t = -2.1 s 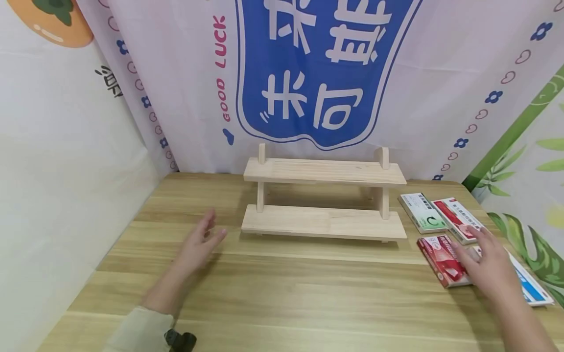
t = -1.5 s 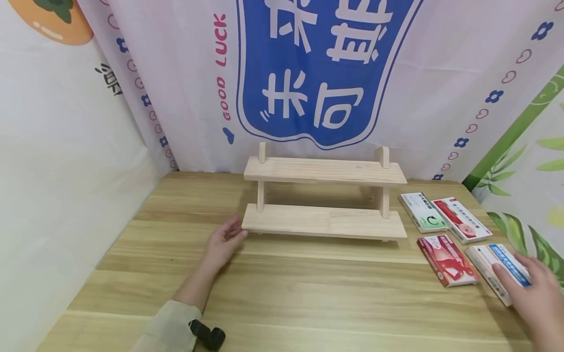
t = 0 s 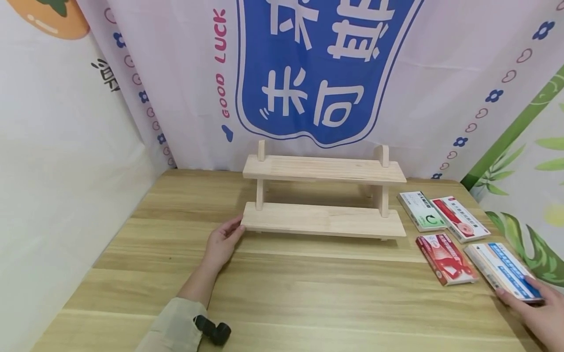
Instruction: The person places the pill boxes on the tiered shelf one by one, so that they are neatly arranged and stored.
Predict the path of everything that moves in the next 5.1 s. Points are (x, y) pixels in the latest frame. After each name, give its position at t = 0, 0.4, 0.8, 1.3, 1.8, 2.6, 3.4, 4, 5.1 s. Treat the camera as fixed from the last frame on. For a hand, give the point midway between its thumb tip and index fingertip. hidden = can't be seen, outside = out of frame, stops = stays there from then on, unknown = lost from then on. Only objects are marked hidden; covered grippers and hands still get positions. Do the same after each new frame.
blue and white pill box: (504, 271) (504, 257) (489, 234) (454, 202) (413, 180) (355, 165) (306, 166) (287, 169) (290, 163)
right hand: (511, 282) (512, 270) (497, 243) (458, 212) (415, 189) (358, 173) (309, 172) (291, 175) (298, 167)

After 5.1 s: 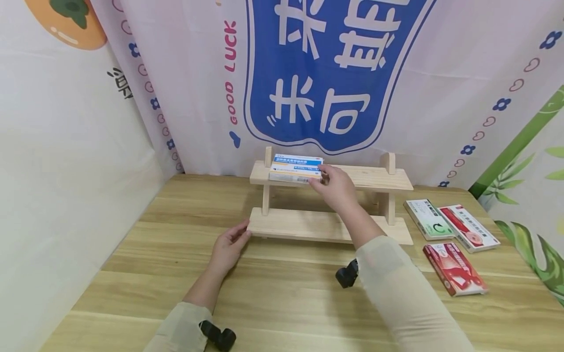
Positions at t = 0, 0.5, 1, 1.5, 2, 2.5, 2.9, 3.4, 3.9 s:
right hand: (305, 172) (309, 171) (338, 177) (381, 191) (421, 218) (444, 244) (450, 262) (449, 271) (451, 270)

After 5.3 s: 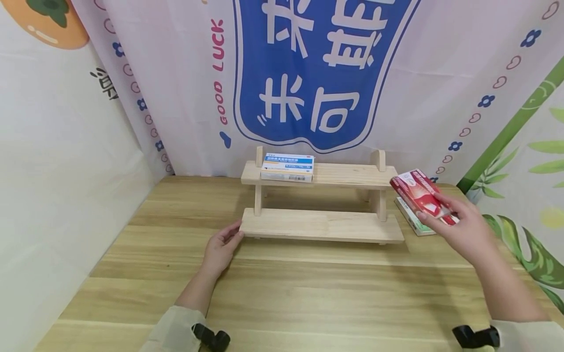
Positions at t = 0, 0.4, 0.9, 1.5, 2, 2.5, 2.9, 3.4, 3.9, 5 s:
red pill box: (425, 198) (391, 184) (361, 177) (346, 180) (344, 177) (345, 175) stops
right hand: (418, 203) (386, 189) (357, 184) (345, 187) (351, 181) (354, 179) (355, 175) (356, 172) (375, 178) (459, 222)

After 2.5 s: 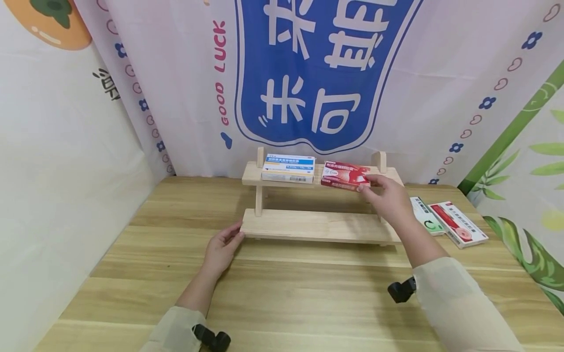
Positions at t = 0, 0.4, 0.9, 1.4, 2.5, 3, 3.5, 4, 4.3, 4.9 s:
white pill box with red band: (458, 224) (458, 224) (458, 224) (458, 224) (458, 224) (458, 222) (460, 223) (466, 219) (469, 208) (453, 180)
right hand: (355, 180) (356, 176) (357, 173) (376, 179) (460, 224) (464, 231) (464, 233) (475, 230) (478, 222) (465, 194)

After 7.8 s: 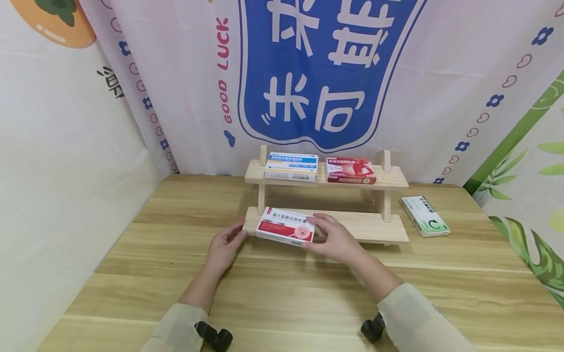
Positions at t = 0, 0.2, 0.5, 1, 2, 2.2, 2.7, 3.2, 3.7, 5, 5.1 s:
green and white pill box: (426, 216) (426, 216) (426, 216) (426, 216) (426, 216) (426, 216) (426, 216) (426, 216) (428, 216) (434, 215) (437, 214)
right hand: (296, 231) (297, 230) (299, 229) (300, 226) (321, 218) (335, 217) (379, 213) (414, 212) (426, 217) (431, 221) (433, 220)

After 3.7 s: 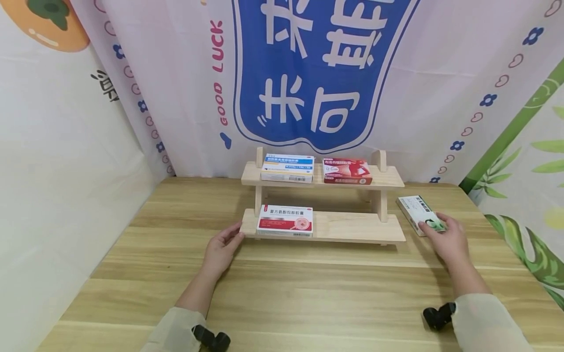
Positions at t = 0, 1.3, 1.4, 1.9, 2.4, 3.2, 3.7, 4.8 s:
green and white pill box: (421, 215) (427, 214) (431, 213) (441, 193) (428, 178) (376, 189) (356, 210) (346, 231)
right hand: (422, 217) (427, 221) (430, 219) (442, 203) (432, 190) (385, 202) (365, 220) (352, 239)

